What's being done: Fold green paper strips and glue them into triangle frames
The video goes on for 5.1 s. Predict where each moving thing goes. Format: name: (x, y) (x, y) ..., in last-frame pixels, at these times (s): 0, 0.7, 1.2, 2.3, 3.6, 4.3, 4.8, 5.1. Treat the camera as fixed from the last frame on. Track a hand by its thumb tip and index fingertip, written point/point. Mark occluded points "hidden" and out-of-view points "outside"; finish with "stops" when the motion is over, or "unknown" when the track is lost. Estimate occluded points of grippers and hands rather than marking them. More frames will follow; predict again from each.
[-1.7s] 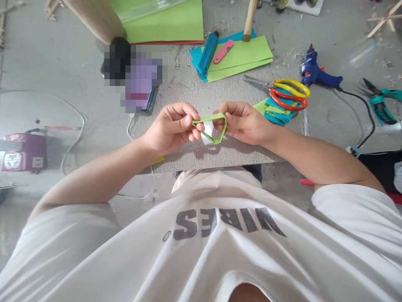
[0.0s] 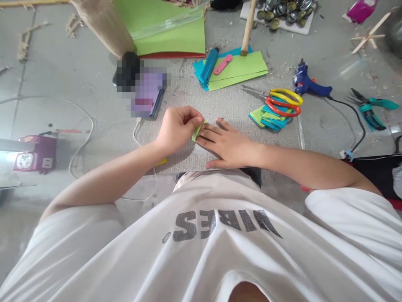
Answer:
folded green paper strip: (197, 133) (197, 132) (195, 133) (204, 143) (208, 139) (185, 141) (181, 142) (181, 147)
blue hot glue gun: (307, 82) (307, 82) (307, 82) (307, 82) (307, 82) (306, 83) (306, 73) outside
left hand: (200, 121)/(199, 124) (198, 121)/(199, 124) (202, 120)/(196, 123) (218, 124)/(202, 130) (209, 126)/(195, 122) (206, 113)/(192, 114) (204, 103)/(192, 114) (204, 103)/(194, 115)
right hand: (203, 166)/(190, 140) (203, 165)/(191, 141) (205, 160)/(192, 140) (205, 134)/(209, 135) (207, 130)/(216, 131) (297, 97)/(315, 93) (307, 84)/(308, 84) (388, 44)/(381, 23)

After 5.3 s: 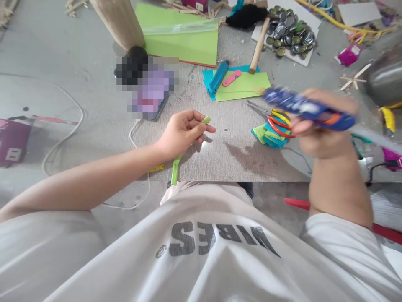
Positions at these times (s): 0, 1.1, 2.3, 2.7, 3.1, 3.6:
folded green paper strip: (180, 156) (187, 161) (185, 160) (185, 158) (183, 151) (187, 145)
blue hot glue gun: (308, 109) (240, 131) (238, 130) (237, 131) (301, 96) (308, 110)
left hand: (215, 122)/(201, 125) (214, 128)/(209, 136) (212, 123)/(208, 133) (211, 121)/(206, 132) (211, 110)/(200, 128) (202, 108)/(197, 119)
right hand: (287, 128)/(276, 117) (232, 144)/(241, 142) (231, 149)/(236, 140) (227, 148)/(236, 140) (285, 111)/(290, 104) (310, 108)/(310, 97)

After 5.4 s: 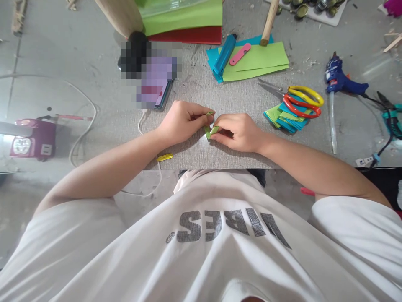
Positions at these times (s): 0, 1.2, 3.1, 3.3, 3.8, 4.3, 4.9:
folded green paper strip: (209, 131) (205, 133) (212, 132) (219, 135) stops
right hand: (209, 138)/(214, 138) (215, 119)/(219, 121) (213, 137)/(215, 138) (218, 138)/(221, 138) (218, 140)/(219, 141) stops

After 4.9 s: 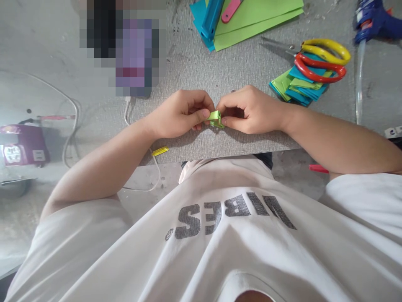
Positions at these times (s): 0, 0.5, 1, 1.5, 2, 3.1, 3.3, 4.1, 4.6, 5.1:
folded green paper strip: (215, 119) (216, 120) (214, 123) (213, 120) (212, 119) (205, 116) (206, 116) (196, 102) (199, 102) (203, 105)
left hand: (218, 119)/(208, 119) (219, 126)/(208, 118) (212, 116)/(211, 117) (208, 115)/(211, 115) (209, 108)/(210, 114) (218, 117)/(217, 97) (218, 121)/(219, 97) (205, 92)/(203, 93) (206, 93)/(201, 93) (207, 97)/(199, 98)
right hand: (217, 125)/(216, 126) (217, 127)/(217, 127) (215, 123)/(217, 128) (208, 121)/(222, 124) (209, 115)/(212, 104) (210, 123)/(216, 110) (210, 123)/(216, 112) (216, 132)/(212, 84) (199, 107)/(209, 108) (200, 103)/(215, 109)

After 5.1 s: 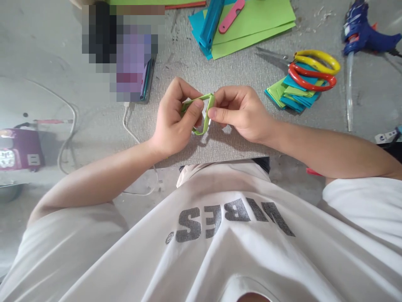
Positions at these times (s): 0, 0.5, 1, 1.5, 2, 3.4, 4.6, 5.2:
folded green paper strip: (200, 112) (203, 117) (204, 122) (206, 125) (208, 129) (212, 115) (209, 113) (208, 114)
left hand: (203, 104)/(196, 104) (209, 111)/(206, 108) (208, 120)/(211, 109) (207, 126)/(212, 115) (207, 126)/(214, 118) (208, 125)/(205, 117) (202, 116)/(201, 116) (199, 116)/(202, 118)
right hand: (196, 110)/(212, 115) (204, 104)/(215, 115) (207, 107)/(217, 117) (210, 116)/(214, 121) (208, 123)/(216, 126) (219, 126)/(218, 119) (212, 123)/(217, 118) (212, 122)/(213, 119)

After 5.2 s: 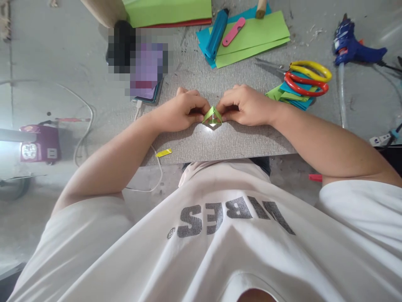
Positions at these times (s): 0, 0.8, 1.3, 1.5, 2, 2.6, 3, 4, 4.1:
folded green paper strip: (212, 116) (212, 116) (212, 116) (213, 117) (213, 117) (203, 150) (212, 146) stops
left hand: (203, 118)/(206, 120) (207, 113)/(212, 109) (206, 123)/(206, 114) (203, 119)/(207, 115) (209, 120)/(209, 121) (215, 110)/(217, 113) (231, 144)/(210, 132) unknown
right hand: (214, 123)/(216, 120) (218, 122)/(215, 122) (216, 123)/(215, 122) (215, 124)/(215, 123) (213, 127)/(215, 127) (213, 150)/(216, 157) (219, 146)/(216, 151) (222, 146)/(221, 150) (221, 148)/(221, 152)

